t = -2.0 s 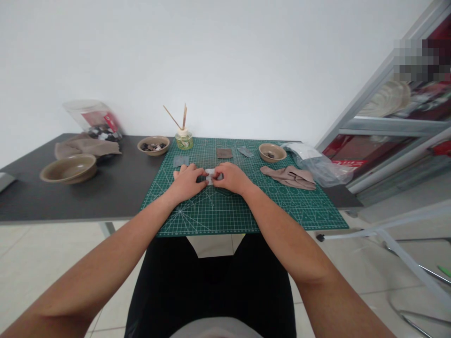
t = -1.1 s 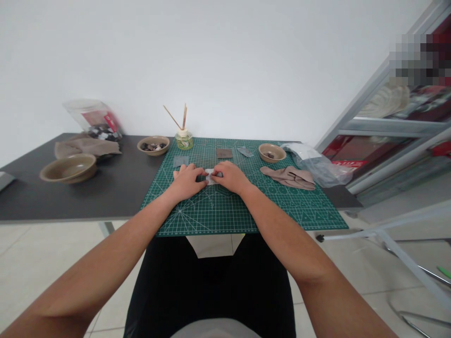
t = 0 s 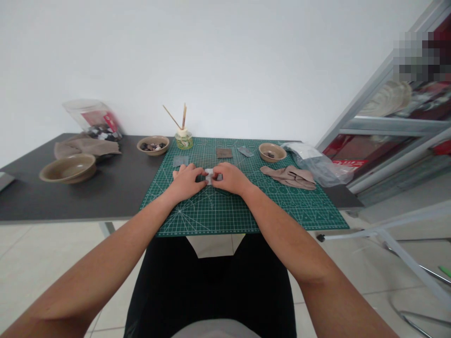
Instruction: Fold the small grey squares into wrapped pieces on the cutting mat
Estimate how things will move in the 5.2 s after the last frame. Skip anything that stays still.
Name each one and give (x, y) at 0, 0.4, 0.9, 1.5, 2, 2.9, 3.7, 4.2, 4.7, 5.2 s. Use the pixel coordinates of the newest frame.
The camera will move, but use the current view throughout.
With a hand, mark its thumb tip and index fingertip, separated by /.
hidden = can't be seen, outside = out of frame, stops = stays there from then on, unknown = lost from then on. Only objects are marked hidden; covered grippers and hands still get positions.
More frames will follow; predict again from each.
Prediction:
grey sandpaper square: (209, 177) (209, 177) (209, 177) (213, 176) (214, 167) (216, 167) (201, 169) stops
small dark button: hidden hidden hidden (211, 177) (200, 171) (201, 167) hidden hidden hidden hidden
left hand: (207, 181)/(205, 177) (207, 181)/(205, 177) (207, 181)/(205, 176) (210, 182)/(211, 176) (204, 174)/(203, 170) (205, 170)/(199, 167) (199, 174)/(193, 170) stops
right hand: (212, 182)/(215, 182) (214, 177)/(217, 179) (213, 177)/(214, 178) (212, 182)/(213, 170) (215, 167)/(217, 165) (213, 168)/(207, 165) (208, 176)/(192, 164) (209, 173)/(196, 162) stops

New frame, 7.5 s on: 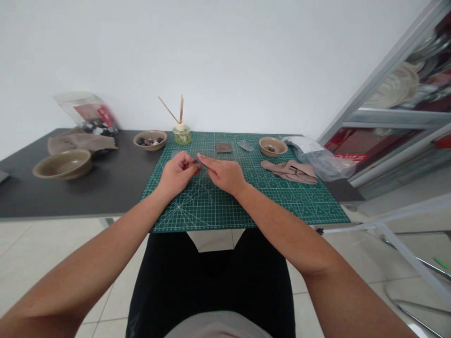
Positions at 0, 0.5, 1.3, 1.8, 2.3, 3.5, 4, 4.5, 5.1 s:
grey sandpaper square: (201, 163) (199, 163) (199, 164) (200, 164) (205, 164) (213, 164) (211, 165) stops
left hand: (199, 166)/(192, 166) (199, 168)/(192, 167) (200, 168)/(192, 167) (199, 167)/(194, 166) (200, 165)/(193, 164) (206, 169)/(201, 164) stops
right hand: (208, 168)/(195, 155) (207, 169)/(194, 156) (207, 169)/(194, 157) (208, 169)/(195, 157) (209, 168)/(197, 155) (207, 164)/(205, 162) (203, 166)/(206, 166) stops

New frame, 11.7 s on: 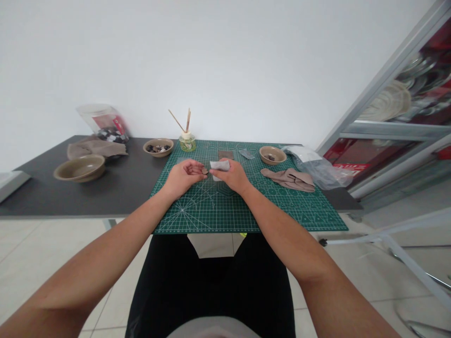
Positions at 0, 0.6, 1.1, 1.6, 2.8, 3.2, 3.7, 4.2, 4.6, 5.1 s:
grey sandpaper square: (219, 168) (217, 169) (219, 167) (215, 171) (215, 172) (216, 173) (213, 173) (209, 183) stops
left hand: (209, 178)/(203, 168) (208, 174)/(205, 168) (209, 176)/(206, 167) (207, 177)/(202, 171) (210, 179)/(205, 173) (209, 179)/(204, 173) (206, 173)/(201, 166) (206, 176)/(200, 162) (207, 179)/(205, 170) (204, 179)/(207, 180)
right hand: (210, 171)/(217, 171) (212, 170)/(214, 169) (213, 168)/(218, 168) (210, 172)/(212, 171) (208, 176)/(212, 176) (209, 176)/(213, 176) (208, 176)/(211, 168) (206, 176)/(205, 165) (207, 175)/(208, 173) (212, 180)/(208, 177)

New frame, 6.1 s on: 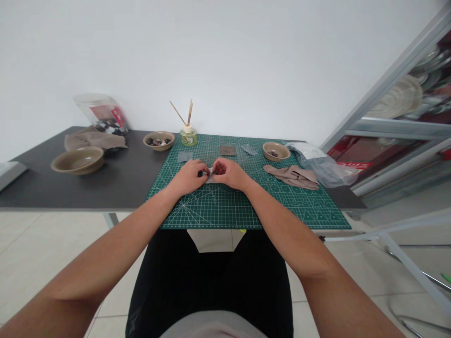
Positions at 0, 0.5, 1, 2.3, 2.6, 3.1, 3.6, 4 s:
right hand: (213, 179)/(214, 171) (212, 175)/(210, 171) (212, 177)/(210, 177) (213, 177)/(214, 178) (212, 181)/(215, 180) (210, 180)/(212, 181) (209, 178)/(211, 180) (212, 175)/(214, 177)

